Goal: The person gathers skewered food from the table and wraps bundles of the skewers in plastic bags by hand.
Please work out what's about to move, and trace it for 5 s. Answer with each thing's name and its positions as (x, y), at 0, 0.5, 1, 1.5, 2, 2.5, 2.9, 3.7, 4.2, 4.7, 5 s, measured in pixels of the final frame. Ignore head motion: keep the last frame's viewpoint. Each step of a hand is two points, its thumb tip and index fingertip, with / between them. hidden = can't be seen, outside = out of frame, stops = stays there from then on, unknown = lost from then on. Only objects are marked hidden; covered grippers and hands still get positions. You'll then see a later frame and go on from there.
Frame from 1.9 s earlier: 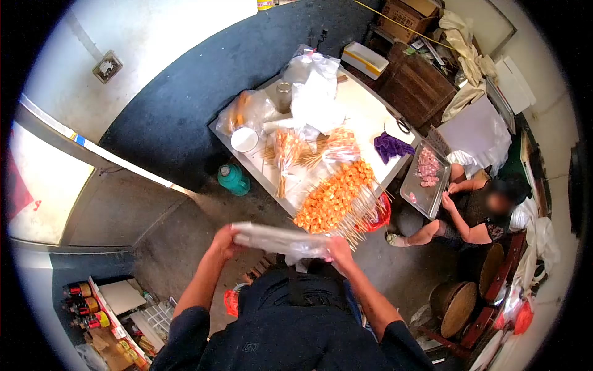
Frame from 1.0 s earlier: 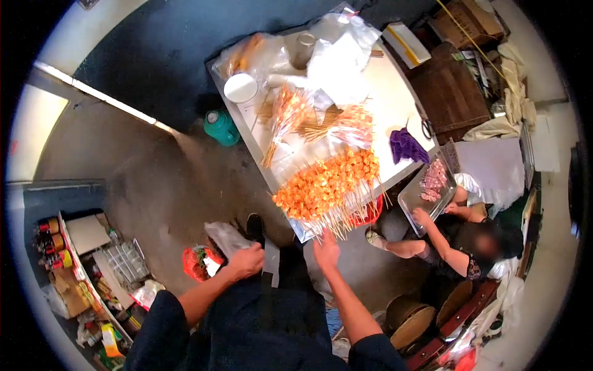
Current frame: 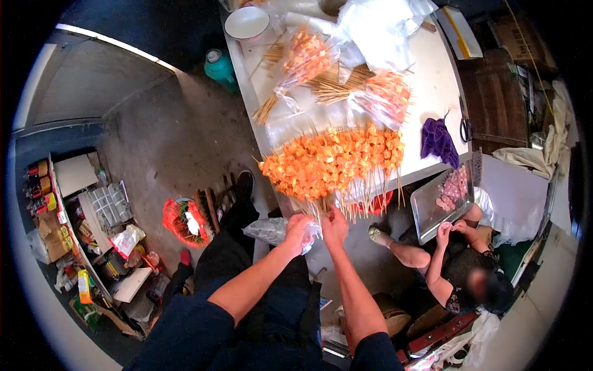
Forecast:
clear plastic bag: (271, 231) (286, 226) (288, 225) (295, 229) (289, 224) (287, 224) (289, 225) (322, 241) (329, 234) (312, 239) (306, 239)
bundle of orange meat skewers: (298, 177) (300, 177) (302, 177) (304, 174) (307, 175) (307, 174) (309, 176) (320, 173) (321, 173) (296, 188) (287, 185)
left hand: (311, 217)/(306, 218) (323, 210)/(318, 215) (322, 214)/(319, 218) (325, 218)/(323, 218) (322, 219)/(321, 217) (325, 221)/(324, 218) (327, 219)/(324, 215) (330, 215)/(328, 215) (319, 221)/(318, 220) (295, 239)/(294, 237) (288, 241)/(288, 238)
right hand: (327, 218)/(334, 206) (324, 220)/(323, 211) (329, 213)/(327, 207) (327, 217)/(326, 210) (345, 201)/(351, 196) (331, 206)/(335, 201) (325, 210)/(324, 209) (338, 199)/(340, 198) (343, 193)/(343, 196) (327, 193)/(331, 195) (324, 198)/(328, 196)

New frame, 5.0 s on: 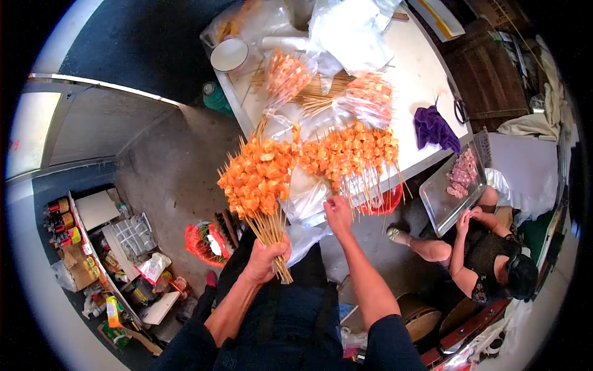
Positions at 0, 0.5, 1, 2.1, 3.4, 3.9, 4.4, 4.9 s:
clear plastic bag: (302, 241) (292, 241) (317, 273) (322, 303) (222, 252) (221, 252) (248, 253) (276, 261)
bundle of orange meat skewers: (259, 190) (243, 192) (279, 234) (295, 230) (331, 311) (310, 268) (295, 231) (311, 206)
left hand: (286, 244)/(286, 241) (271, 244)/(270, 241) (289, 294)/(289, 290) (281, 300)/(288, 289) (242, 289)/(249, 287) (259, 284)/(261, 287) (278, 241)/(288, 258) (293, 212)/(295, 231)
right hand: (326, 203)/(329, 201) (330, 217)/(327, 213) (341, 211)/(338, 207) (262, 286)/(255, 269) (259, 334)/(256, 328) (281, 288)/(281, 294) (285, 246)/(285, 258) (299, 223)/(299, 235)

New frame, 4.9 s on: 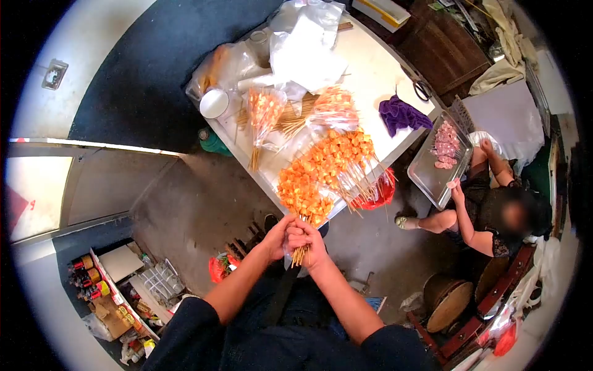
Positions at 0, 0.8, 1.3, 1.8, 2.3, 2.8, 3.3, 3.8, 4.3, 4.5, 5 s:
clear plastic bag: (288, 254) (331, 247) (337, 245) (324, 248) (298, 247) (289, 249) (265, 244) (209, 210) (155, 191) (140, 180) (140, 196)
bundle of orange meat skewers: (304, 204) (307, 198) (309, 197) (306, 210) (307, 211) (303, 199) (315, 206) (296, 208) (256, 205) (237, 212) (236, 218)
left hand: (292, 213)/(297, 227) (294, 206)/(298, 215) (300, 206)/(301, 213) (291, 216)/(291, 229) (299, 225)/(308, 237) (293, 217)/(296, 233) (258, 233)/(262, 229) (187, 183)/(194, 190) (131, 159)/(165, 155) (106, 146)/(140, 136) (116, 185)/(153, 176)
right hand: (298, 219)/(299, 227) (304, 209)/(302, 210) (303, 209)/(303, 212) (288, 225)/(290, 229) (290, 241)/(293, 245) (283, 233)/(283, 235) (298, 243)/(300, 246) (277, 260)/(279, 264) (255, 262)/(259, 262) (256, 262)/(262, 252) (269, 263)/(275, 258)

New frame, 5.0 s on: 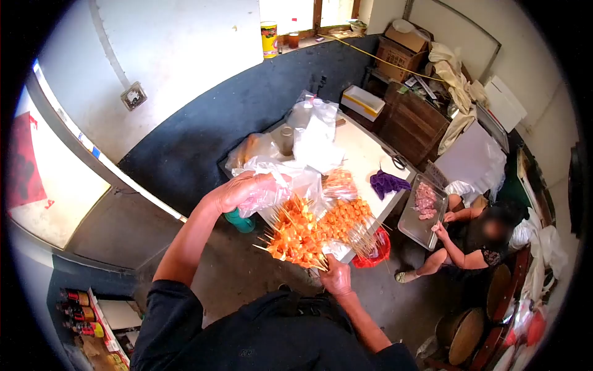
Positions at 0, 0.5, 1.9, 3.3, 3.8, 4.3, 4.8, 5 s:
clear plastic bag: (277, 185) (275, 187) (297, 207) (323, 238) (323, 244) (320, 239) (332, 226) (334, 229)
bundle of orange meat skewers: (297, 236) (302, 234) (312, 241) (329, 242) (332, 246) (327, 243) (336, 231) (339, 231)
left hand: (271, 173)/(284, 179) (273, 181)/(281, 182) (287, 208)/(290, 200) (301, 234)/(299, 232) (293, 259)/(289, 241) (279, 233)/(279, 231) (290, 249)/(288, 247) (295, 257)/(294, 253)
right hand: (320, 267)/(326, 261) (321, 269)/(327, 265) (322, 280)/(328, 278) (323, 287)/(328, 286) (323, 288)/(326, 290) (321, 289)/(322, 287) (326, 277)/(324, 275) (329, 274)/(327, 272)

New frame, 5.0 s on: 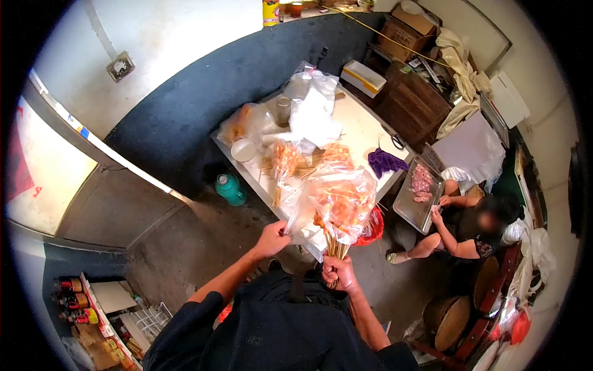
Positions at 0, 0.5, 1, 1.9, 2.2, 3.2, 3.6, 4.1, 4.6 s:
clear plastic bag: (333, 208) (326, 203) (332, 201) (337, 205) (332, 214) (296, 210) (299, 210) (301, 205) (329, 190)
bundle of orange meat skewers: (339, 211) (329, 208) (332, 204) (335, 211) (331, 217) (297, 213) (299, 212) (294, 204) (324, 190)
left hand: (290, 237)/(289, 232) (290, 221)/(288, 219) (305, 258)/(304, 257) (330, 229)/(342, 222) (335, 273)/(334, 269) (309, 261)/(308, 260) (310, 262)/(304, 266) (306, 250)/(301, 253) (290, 217)/(287, 212)
right hand: (327, 257)/(324, 255) (320, 257)/(316, 252) (320, 250)/(317, 247) (319, 256)/(319, 257) (322, 253)/(320, 252) (300, 285)/(300, 280) (327, 264)/(327, 261) (338, 246)/(335, 246) (294, 242)/(296, 238)

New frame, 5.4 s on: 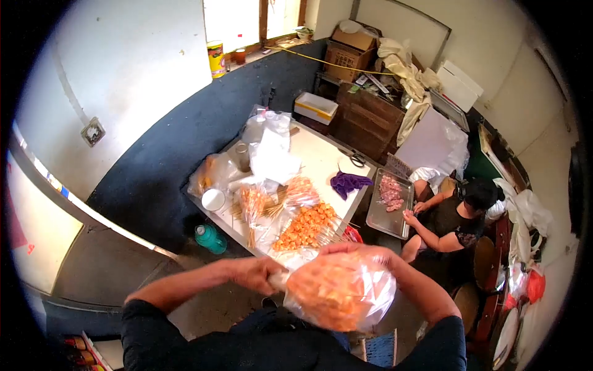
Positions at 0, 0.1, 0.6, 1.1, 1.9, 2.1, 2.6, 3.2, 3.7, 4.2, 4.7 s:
clear plastic bag: (339, 291) (337, 308) (291, 240) (290, 239) (286, 235) (274, 235) (264, 234) (269, 233) (270, 233) (262, 234) (260, 235)
bundle of orange meat skewers: (329, 290) (329, 306) (289, 244) (287, 243) (282, 240) (270, 238) (261, 238) (270, 238) (272, 237) (265, 239) (261, 240)
left hand: (275, 294)/(289, 288) (279, 309)/(289, 305) (290, 291)/(292, 286) (277, 295)/(279, 289) (266, 281)/(277, 284) (268, 276)/(276, 274) (274, 276)/(277, 280) (280, 287)/(282, 284) (283, 276)/(282, 283) (280, 283)/(280, 283) (277, 280)/(277, 277)
right hand: (340, 263)/(319, 261) (333, 289)/(314, 279) (284, 292)/(282, 287) (288, 296)/(278, 278) (280, 296)/(274, 289) (275, 292)/(278, 291) (288, 285)/(282, 290) (280, 284)/(279, 280) (286, 281)/(283, 276) stops

